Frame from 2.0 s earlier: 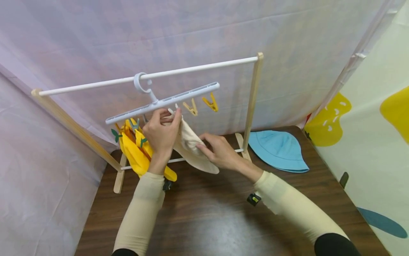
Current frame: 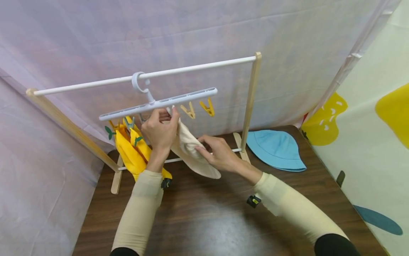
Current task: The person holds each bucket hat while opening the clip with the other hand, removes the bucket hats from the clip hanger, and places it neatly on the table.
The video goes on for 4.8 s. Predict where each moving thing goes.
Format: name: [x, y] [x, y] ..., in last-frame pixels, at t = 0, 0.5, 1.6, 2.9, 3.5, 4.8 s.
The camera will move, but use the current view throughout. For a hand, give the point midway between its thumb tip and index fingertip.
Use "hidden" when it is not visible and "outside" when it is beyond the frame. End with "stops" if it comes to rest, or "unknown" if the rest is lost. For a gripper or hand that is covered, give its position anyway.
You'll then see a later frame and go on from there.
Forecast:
cream bucket hat: [191, 151] [192, 154] [204, 170] [209, 171] [210, 171] [222, 176]
pale blue clip hanger: [158, 105] [157, 105] [161, 103] [166, 94] stops
left hand: [178, 110] [178, 110] [178, 109] [173, 108] [159, 110] [155, 109]
right hand: [202, 147] [202, 149] [210, 157] [213, 159] [215, 160] [233, 164]

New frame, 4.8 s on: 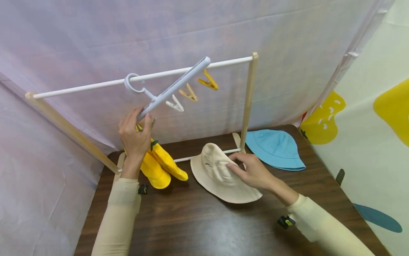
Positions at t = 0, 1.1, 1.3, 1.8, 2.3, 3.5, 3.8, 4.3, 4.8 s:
cream bucket hat: [221, 176] [241, 178] [244, 179] [248, 182] [250, 185] [256, 193] [257, 193] [257, 193] [257, 198]
right hand: [232, 164] [260, 168] [264, 169] [269, 171] [273, 174] [282, 185] [283, 186] [281, 182] [280, 176]

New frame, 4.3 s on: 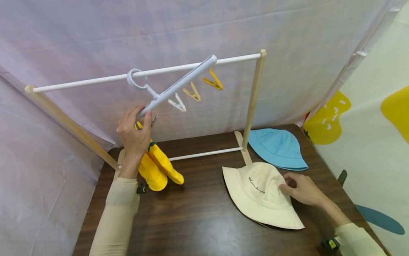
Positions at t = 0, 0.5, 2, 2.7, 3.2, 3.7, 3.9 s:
right hand: [283, 182] [282, 176] [243, 150] [214, 133] [197, 117] [186, 104] [184, 101]

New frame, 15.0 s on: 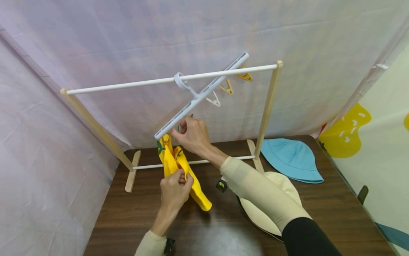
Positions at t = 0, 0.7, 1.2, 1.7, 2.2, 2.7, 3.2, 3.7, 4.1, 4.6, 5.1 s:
yellow bucket hat with green sprout: [190, 178] [194, 187] [200, 190] [202, 198] [203, 197] [205, 198] stops
left hand: [193, 175] [203, 188] [211, 198] [217, 205] [223, 199] [225, 194] [228, 192] [225, 189] [220, 186] [202, 175] [184, 165]

